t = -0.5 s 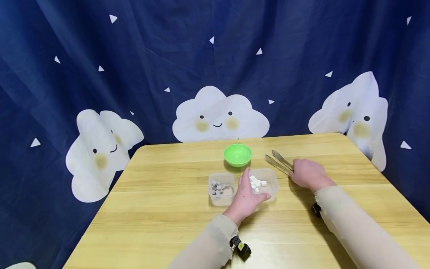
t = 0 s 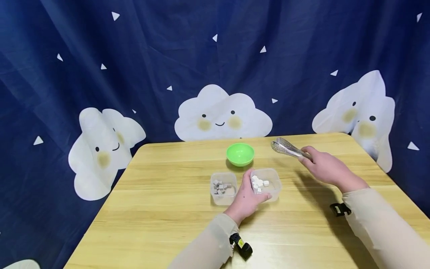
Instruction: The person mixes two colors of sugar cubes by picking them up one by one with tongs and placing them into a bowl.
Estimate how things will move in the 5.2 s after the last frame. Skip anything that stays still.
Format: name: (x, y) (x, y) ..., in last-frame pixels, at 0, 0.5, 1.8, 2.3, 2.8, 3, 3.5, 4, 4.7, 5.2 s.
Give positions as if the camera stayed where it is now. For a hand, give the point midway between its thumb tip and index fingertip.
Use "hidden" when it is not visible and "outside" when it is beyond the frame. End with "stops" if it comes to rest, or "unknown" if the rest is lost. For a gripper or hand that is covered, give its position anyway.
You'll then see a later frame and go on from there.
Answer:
metal tongs: (294, 152) (283, 171) (278, 176) (271, 160) (267, 160) (269, 159) (274, 164) (276, 178) (274, 182) (275, 176)
white sugar cube: hidden hidden hidden (252, 154) (250, 155) (241, 159) stops
right hand: (299, 156) (290, 174) (282, 178) (276, 164) (271, 162) (272, 162) (279, 166) (282, 180) (279, 184) (282, 177)

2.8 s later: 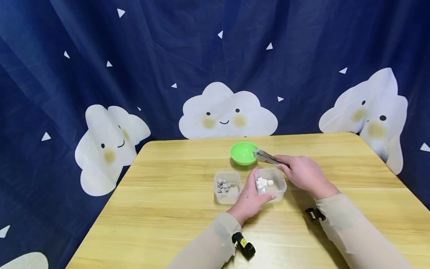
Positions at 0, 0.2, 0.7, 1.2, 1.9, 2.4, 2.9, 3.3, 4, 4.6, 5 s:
metal tongs: (272, 159) (274, 159) (280, 164) (281, 178) (279, 182) (280, 176) (278, 166) (274, 156) (270, 157) (275, 159) (279, 166)
white sugar cube: (255, 154) (245, 158) stops
white sugar cube: hidden hidden hidden hidden hidden (259, 178) (257, 165) (255, 151) (242, 155) stops
right hand: (276, 162) (277, 162) (284, 166) (287, 180) (284, 184) (287, 177) (285, 168) (278, 158) (274, 158) (279, 161) (285, 167)

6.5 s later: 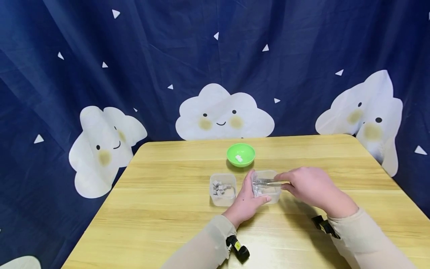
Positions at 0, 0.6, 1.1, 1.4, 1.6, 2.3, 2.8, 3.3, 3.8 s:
metal tongs: (275, 182) (275, 183) (276, 183) (277, 183) (278, 185) (280, 174) (272, 163) (269, 161) (275, 162)
white sugar cube: hidden hidden hidden hidden hidden (260, 176) (252, 160) (250, 158) (244, 160)
right hand: (279, 185) (279, 185) (281, 185) (281, 186) (282, 188) (286, 178) (278, 166) (273, 165) (280, 165)

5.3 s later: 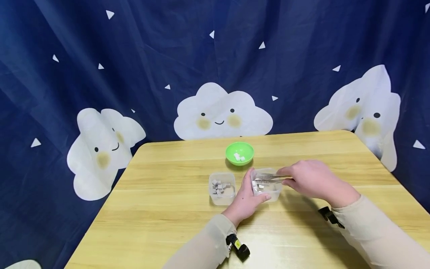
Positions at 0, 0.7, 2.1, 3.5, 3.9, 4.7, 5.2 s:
metal tongs: (274, 178) (274, 177) (263, 159) (271, 158) (275, 160) (277, 175) (275, 178)
white sugar cube: hidden (256, 177) (245, 155) (240, 155) stops
right hand: (280, 181) (280, 179) (268, 162) (276, 160) (280, 162) (283, 175) (281, 179)

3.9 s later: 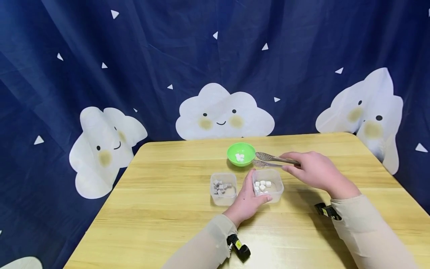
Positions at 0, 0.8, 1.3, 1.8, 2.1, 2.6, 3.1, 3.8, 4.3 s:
metal tongs: (276, 161) (278, 176) (276, 179) (276, 180) (275, 181) (277, 179) (276, 182) (274, 165) (268, 157)
white sugar cube: hidden hidden hidden hidden hidden hidden (258, 184) (253, 163) (248, 153)
right hand: (281, 163) (284, 176) (283, 180) (284, 183) (284, 183) (286, 183) (286, 186) (282, 168) (274, 159)

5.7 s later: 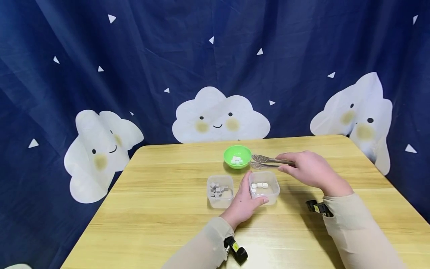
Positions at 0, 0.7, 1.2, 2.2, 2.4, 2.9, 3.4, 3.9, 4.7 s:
metal tongs: (271, 162) (273, 178) (271, 182) (272, 179) (273, 177) (271, 162) (267, 158) (266, 159) (278, 168)
white sugar cube: hidden hidden hidden (254, 182) (254, 179) (251, 160) (249, 155) (242, 163) (242, 163)
right hand: (277, 164) (279, 178) (276, 184) (276, 183) (278, 179) (277, 164) (271, 161) (270, 163) (284, 169)

